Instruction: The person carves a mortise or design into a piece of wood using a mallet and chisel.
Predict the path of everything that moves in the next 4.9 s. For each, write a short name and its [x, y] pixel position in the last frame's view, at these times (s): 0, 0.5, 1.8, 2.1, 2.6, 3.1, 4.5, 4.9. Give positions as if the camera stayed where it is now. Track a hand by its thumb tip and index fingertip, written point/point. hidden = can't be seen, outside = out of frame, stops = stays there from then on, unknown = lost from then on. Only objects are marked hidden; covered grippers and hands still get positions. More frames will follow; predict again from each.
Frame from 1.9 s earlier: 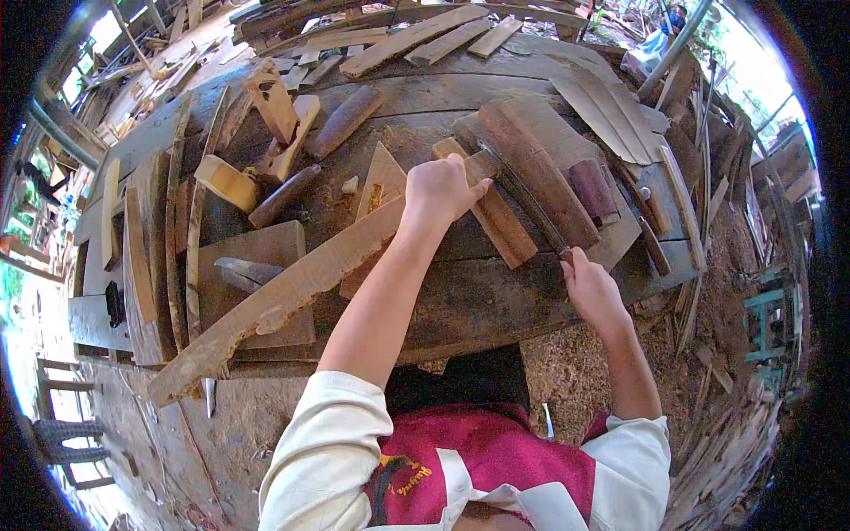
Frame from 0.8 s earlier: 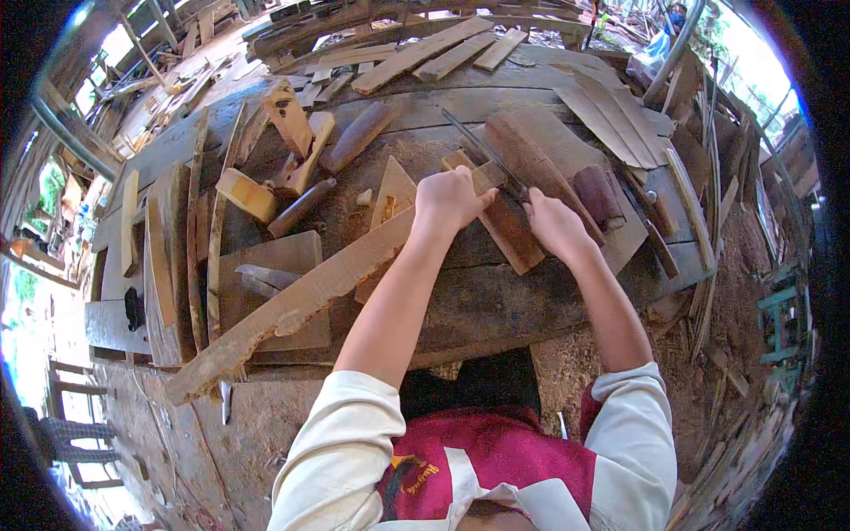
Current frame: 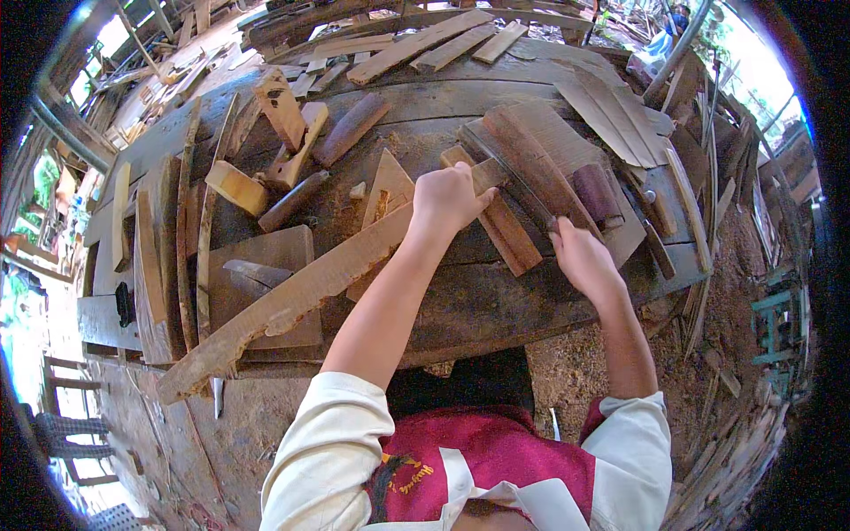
narrow hand saw: [511, 178] [482, 142] [480, 145] [476, 139] [483, 135] [519, 99] hidden hidden
long rough-edged wooden plank: [325, 273] [324, 274] [328, 274] [322, 277] [327, 279] [318, 281] [295, 295] [292, 296]
left hand: [496, 194]/[456, 185] [494, 194]/[455, 184] [497, 193]/[456, 185] [494, 191]/[456, 184] [499, 194]/[463, 184] [495, 190]/[464, 174] [204, 361]/[183, 357] [205, 362]/[182, 358]
right hand: [554, 233]/[562, 234] [518, 196]/[527, 198] [519, 192]/[528, 193] [517, 195]/[524, 194] [523, 197]/[529, 189] [530, 169]/[535, 161] [492, 173]/[501, 163] [492, 172]/[502, 162]

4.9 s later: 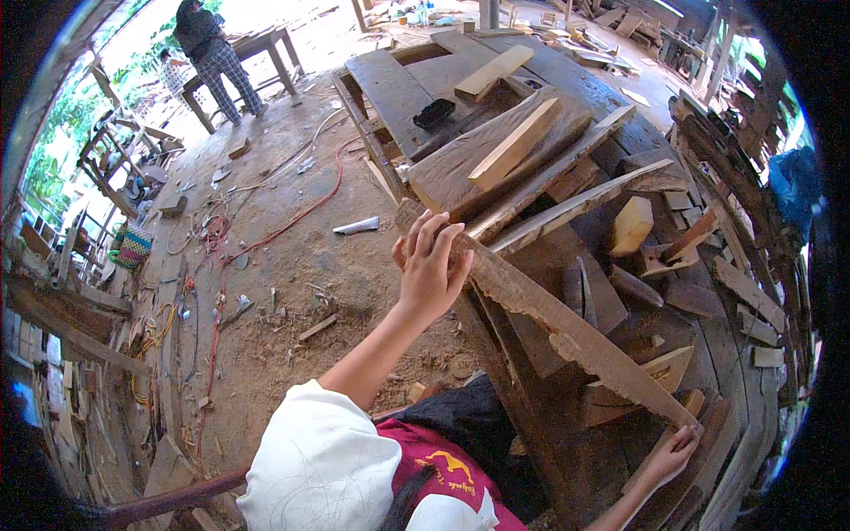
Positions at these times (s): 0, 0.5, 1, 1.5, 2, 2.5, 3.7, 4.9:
long rough-edged wooden plank: [560, 323] [560, 322] [561, 319] [564, 322] [566, 324] [565, 323] [556, 301] [580, 332]
pale squared wooden stick: [515, 142] [515, 142] [515, 142] [515, 142] [518, 140] [517, 134] [498, 150] [496, 153]
left hand: [464, 254]/[458, 226] [466, 252]/[459, 228] [464, 253]/[459, 227] [436, 211]/[417, 190] [494, 190]/[468, 161] [490, 164]/[471, 150] [435, 165]/[431, 165] [681, 443]/[693, 407]
right hand: [685, 428]/[692, 428] [685, 428]/[694, 429] [685, 428]/[694, 429] [683, 424]/[699, 426] [683, 423]/[698, 425] [682, 423]/[697, 426] [685, 423]/[701, 423] [689, 468]/[689, 467]

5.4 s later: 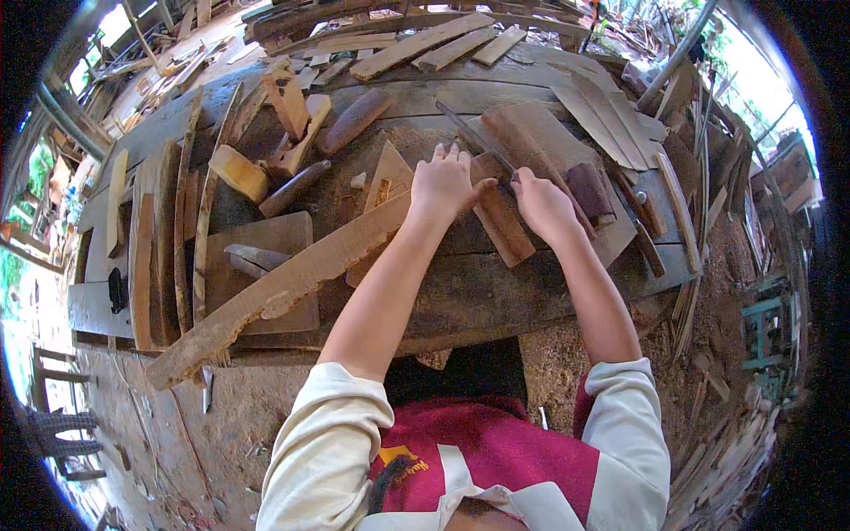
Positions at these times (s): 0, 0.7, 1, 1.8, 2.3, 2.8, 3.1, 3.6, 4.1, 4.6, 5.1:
narrow hand saw: [479, 141] [522, 188] [482, 144] [484, 147] [528, 206] [516, 188] [485, 146] [526, 205] [518, 195] [491, 159] [480, 139]
right hand: [516, 183]/[525, 184] [563, 243]/[571, 245] [519, 189]/[526, 191] [525, 195]/[529, 196] [560, 266]/[569, 266] [551, 244]/[560, 247] [522, 192]/[528, 196] [562, 261]/[570, 265] [556, 252]/[565, 254] [531, 204]/[537, 208] [514, 186]/[519, 189]

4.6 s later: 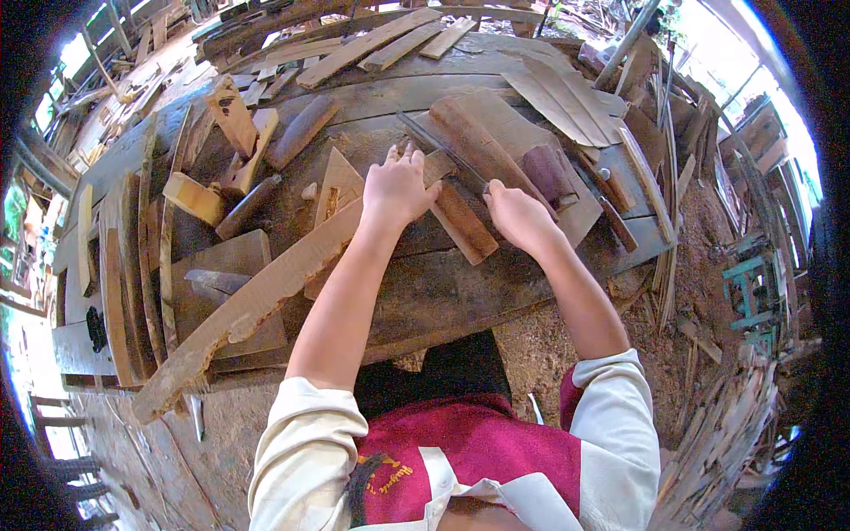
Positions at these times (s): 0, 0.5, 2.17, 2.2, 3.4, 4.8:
narrow hand saw: [445, 153] [432, 134] [480, 187] [476, 182] [480, 188] [431, 136]
right hand: [490, 194]/[497, 198] [471, 178]/[477, 180] [522, 226]/[526, 228] [523, 227]/[527, 230] [525, 237]/[532, 237] [479, 184]/[484, 187]

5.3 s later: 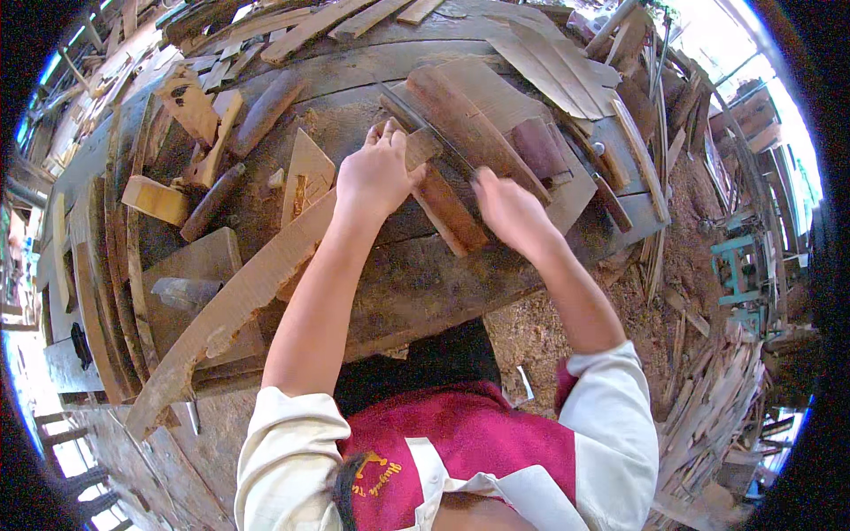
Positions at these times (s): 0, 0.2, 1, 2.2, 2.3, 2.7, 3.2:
narrow hand saw: [429, 131] [415, 116] [458, 167] [456, 162] [471, 179] [414, 115] [430, 132]
right hand: [481, 186]/[488, 188] [467, 172]/[474, 175] [507, 222]/[516, 222] [506, 219]/[513, 221] [522, 238]/[529, 240] [468, 175]/[472, 177] [478, 181]/[487, 184]

